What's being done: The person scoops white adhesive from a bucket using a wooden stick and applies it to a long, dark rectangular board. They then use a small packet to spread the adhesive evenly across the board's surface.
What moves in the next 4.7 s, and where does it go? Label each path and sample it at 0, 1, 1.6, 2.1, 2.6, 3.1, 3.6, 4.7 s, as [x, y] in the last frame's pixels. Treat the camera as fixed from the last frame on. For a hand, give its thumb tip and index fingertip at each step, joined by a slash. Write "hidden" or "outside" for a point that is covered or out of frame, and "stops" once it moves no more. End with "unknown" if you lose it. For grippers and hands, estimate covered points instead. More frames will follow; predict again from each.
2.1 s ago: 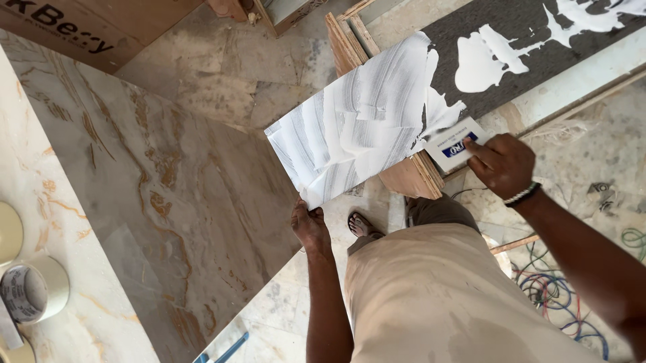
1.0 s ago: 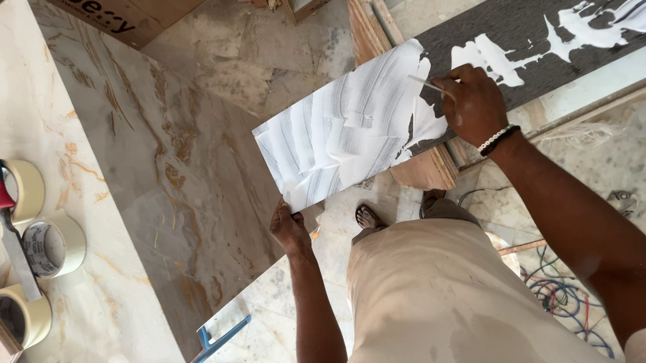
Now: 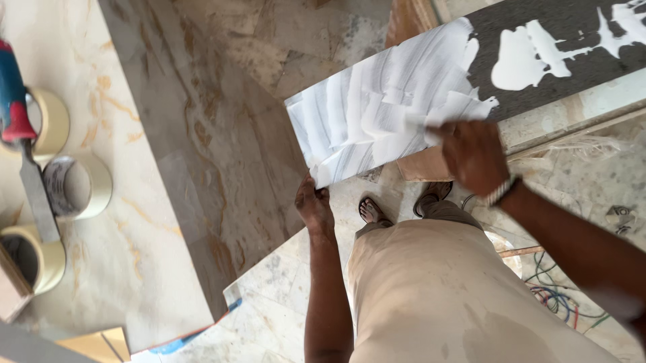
small white packet with blue label: [422, 125] [355, 189] [320, 191] [318, 202] [332, 139] [328, 144] [345, 193] [435, 79]
long dark rectangular board: [472, 79] [440, 86] [433, 85] [435, 86] [440, 85] [430, 86] [446, 85] [458, 53]
left hand: [309, 180]/[314, 170] [296, 187]/[313, 175] [290, 203]/[317, 177] [292, 212]/[321, 179] [300, 209]/[330, 180] [304, 211]/[333, 178] [299, 208]/[328, 178] [351, 191]/[384, 158]
right hand: [448, 143]/[427, 124] [377, 191]/[355, 172] [347, 200]/[326, 180] [346, 213]/[324, 192] [358, 154]/[342, 133] [363, 158]/[329, 143] [369, 200]/[350, 184] [462, 94]/[443, 74]

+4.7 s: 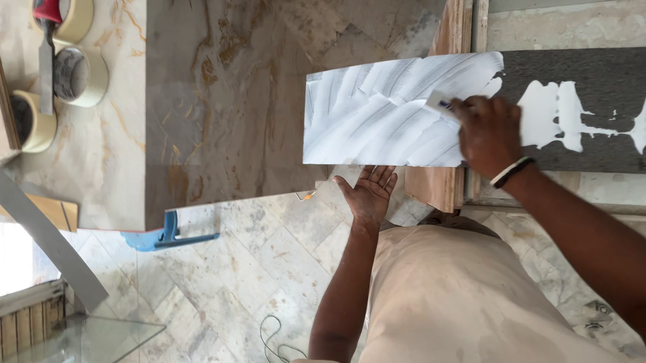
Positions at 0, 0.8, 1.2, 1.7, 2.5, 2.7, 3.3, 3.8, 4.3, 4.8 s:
small white packet with blue label: [444, 105] [455, 184] [487, 157] [508, 148] [541, 147] [554, 195] [459, 122] [433, 96] [480, 118] [533, 153]
long dark rectangular board: [485, 89] [510, 113] [515, 113] [527, 109] [558, 110] [562, 107] [535, 105] [529, 113] [558, 108] [562, 104]
left hand: [333, 178]/[377, 160] [349, 173]/[395, 158] [361, 166]/[407, 163] [367, 170]/[405, 161] [473, 190]/[535, 168] [468, 192]/[537, 163] [470, 176]/[536, 155] [474, 183]/[536, 154] [482, 166]/[524, 130] [483, 162]/[512, 122]
right hand: [463, 129]/[453, 103] [476, 204]/[466, 177] [505, 179]/[500, 150] [532, 166]/[522, 141] [568, 165]/[555, 142] [581, 203]/[567, 184] [487, 132]/[469, 113] [462, 102]/[440, 95] [511, 112]/[487, 111] [569, 141]/[539, 138]

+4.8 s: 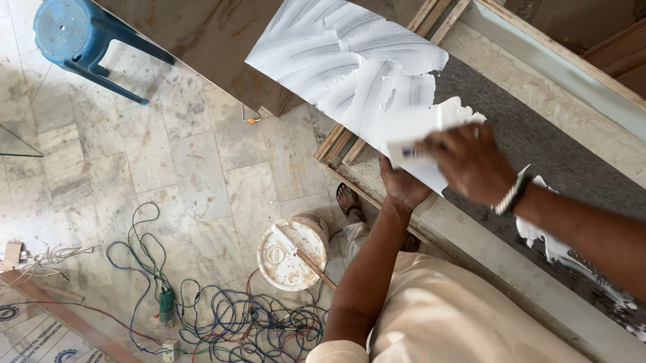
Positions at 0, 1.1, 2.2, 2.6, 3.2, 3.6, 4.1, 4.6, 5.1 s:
small white packet with blue label: [408, 152] [465, 84] [387, 87] [494, 100] [565, 133] [454, 105] [483, 111] [545, 147] [509, 123]
long dark rectangular board: [459, 136] [470, 152] [476, 155] [484, 155] [496, 164] [498, 169] [482, 167] [514, 185] [506, 176]
left hand: [379, 147]/[420, 130] [400, 133]/[433, 118] [424, 137]/[453, 118] [416, 140]/[449, 126] [396, 156]/[435, 138] [441, 205]/[451, 189] [464, 221]/[452, 229] [459, 200]/[461, 199] [487, 219]/[493, 230]
right hand: [437, 158]/[418, 140] [489, 74]/[467, 73] [414, 75]/[392, 75] [521, 93]/[494, 91] [587, 135]/[570, 123] [474, 99]/[454, 94] [504, 112]/[481, 106] [573, 144]/[549, 137] [537, 117]/[516, 113]

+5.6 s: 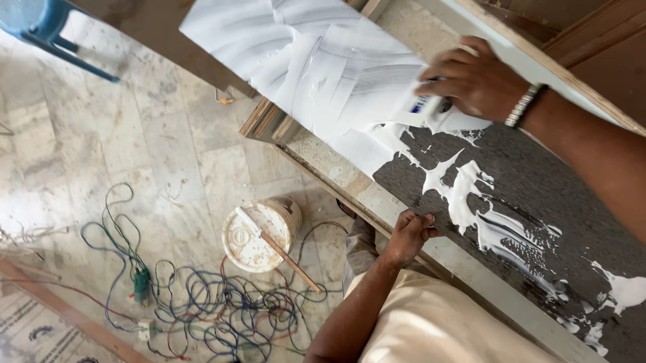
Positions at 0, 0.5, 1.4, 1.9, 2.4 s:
small white packet with blue label: [420, 104] [491, 149] [352, 95] [414, 168] [433, 161]
long dark rectangular board: [439, 161] [462, 177] [448, 160] [457, 169] [461, 161]
left hand: [429, 214]/[419, 232] [419, 203]/[427, 203] [454, 222]/[460, 225] [462, 229]/[465, 230] [474, 230]/[473, 235]
right hand: [445, 97]/[420, 93] [516, 150]/[490, 137] [381, 107]/[361, 95] [437, 179]/[422, 169] [462, 173]/[449, 159]

